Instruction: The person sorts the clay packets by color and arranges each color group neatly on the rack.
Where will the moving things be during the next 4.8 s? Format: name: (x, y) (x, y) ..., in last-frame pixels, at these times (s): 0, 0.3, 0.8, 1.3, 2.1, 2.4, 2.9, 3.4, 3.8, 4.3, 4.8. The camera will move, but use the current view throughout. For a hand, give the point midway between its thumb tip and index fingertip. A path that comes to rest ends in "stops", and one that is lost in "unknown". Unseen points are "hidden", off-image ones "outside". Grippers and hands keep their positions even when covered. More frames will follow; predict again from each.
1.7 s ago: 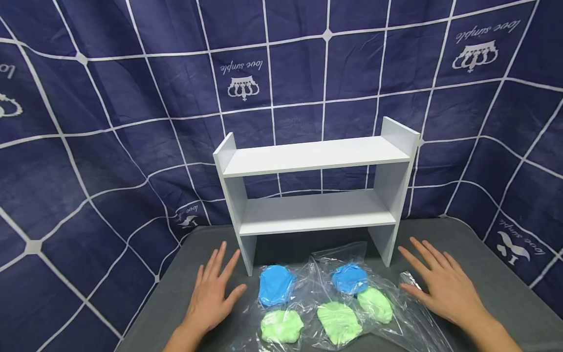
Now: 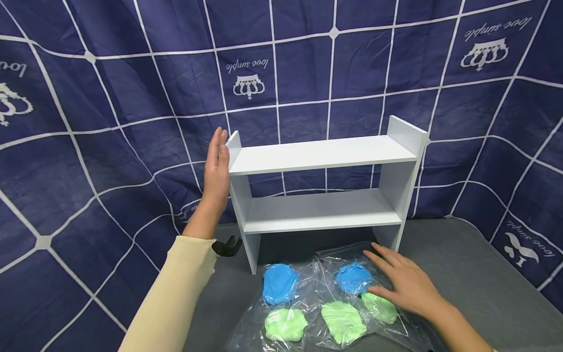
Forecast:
blue clay in clear zip bag: (355, 279) (355, 279) (355, 279) (355, 279) (352, 279) (353, 279) (353, 276) (355, 268) (363, 253) (374, 187) (365, 149)
left hand: (216, 136) (222, 131) (223, 137) (224, 145) stops
right hand: (367, 274) (362, 275) (354, 274) (349, 280) (346, 285) (348, 285) (348, 284) (351, 277) (360, 261) (372, 196) (361, 153)

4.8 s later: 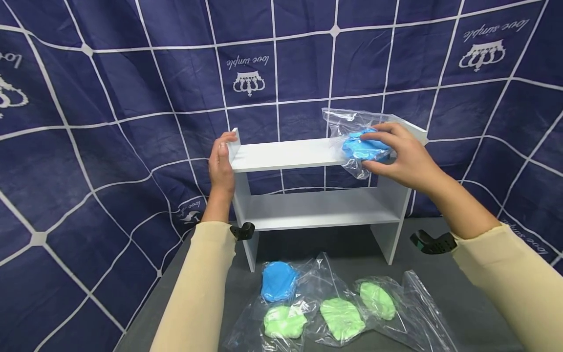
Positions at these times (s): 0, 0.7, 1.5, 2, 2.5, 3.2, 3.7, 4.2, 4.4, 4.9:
right hand: (363, 150) (359, 138) (357, 164) (315, 230) (283, 268) (280, 284) (282, 286) stops

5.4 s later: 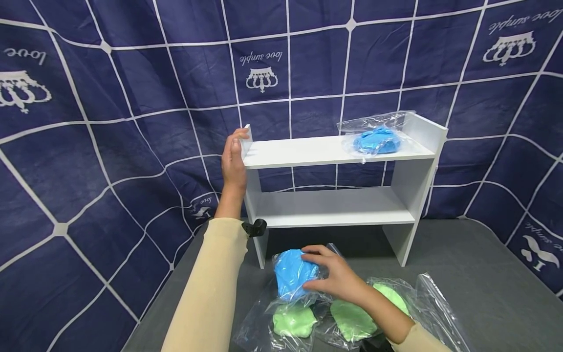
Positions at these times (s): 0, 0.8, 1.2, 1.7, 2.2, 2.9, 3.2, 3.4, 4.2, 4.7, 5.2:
blue clay in clear zip bag: (296, 274) (308, 250) (310, 216) (303, 142) (302, 132) (289, 146) stops
right hand: (298, 277) (316, 251) (320, 218) (312, 141) (303, 123) (294, 134) (294, 135) (294, 132) (321, 129) (409, 104) (432, 114)

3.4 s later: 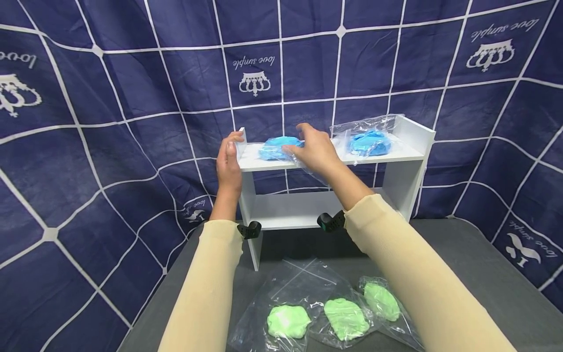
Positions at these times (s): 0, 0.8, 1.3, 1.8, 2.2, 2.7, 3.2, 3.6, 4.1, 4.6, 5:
left hand: (231, 141) (232, 140) (231, 141) (231, 142) (232, 141) (231, 140) (229, 139) (226, 154) (244, 222) (277, 289) (291, 324)
right hand: (287, 135) (313, 131) (398, 108) (419, 117) (425, 119) (425, 122) (423, 124) (424, 125) stops

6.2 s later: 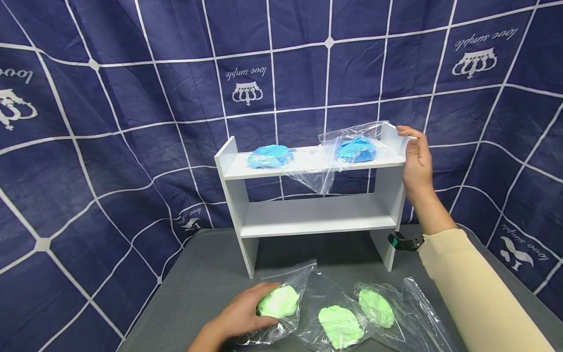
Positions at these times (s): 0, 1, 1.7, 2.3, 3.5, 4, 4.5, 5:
green clay in clear zip bag: (278, 302) (275, 251) (270, 216) (277, 205) (281, 213) stops
left hand: (277, 308) (270, 254) (265, 219) (272, 207) (272, 211) (279, 225) (303, 268) (330, 304)

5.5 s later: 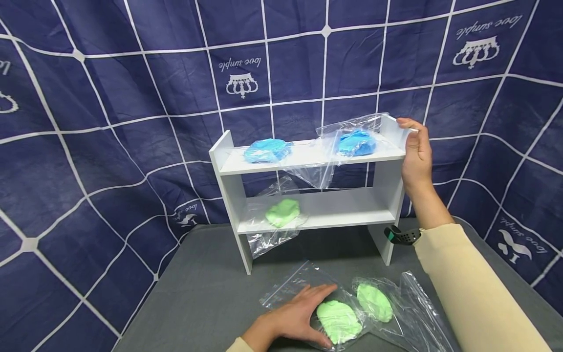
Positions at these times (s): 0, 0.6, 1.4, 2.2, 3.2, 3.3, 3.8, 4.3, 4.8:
green clay in clear zip bag: (339, 322) (336, 324) (342, 312) (352, 249) (326, 198) (325, 199) (319, 204) (318, 204) (323, 207)
left hand: (332, 321) (331, 328) (337, 315) (341, 254) (320, 202) (320, 201) (315, 204) (317, 201) (339, 213)

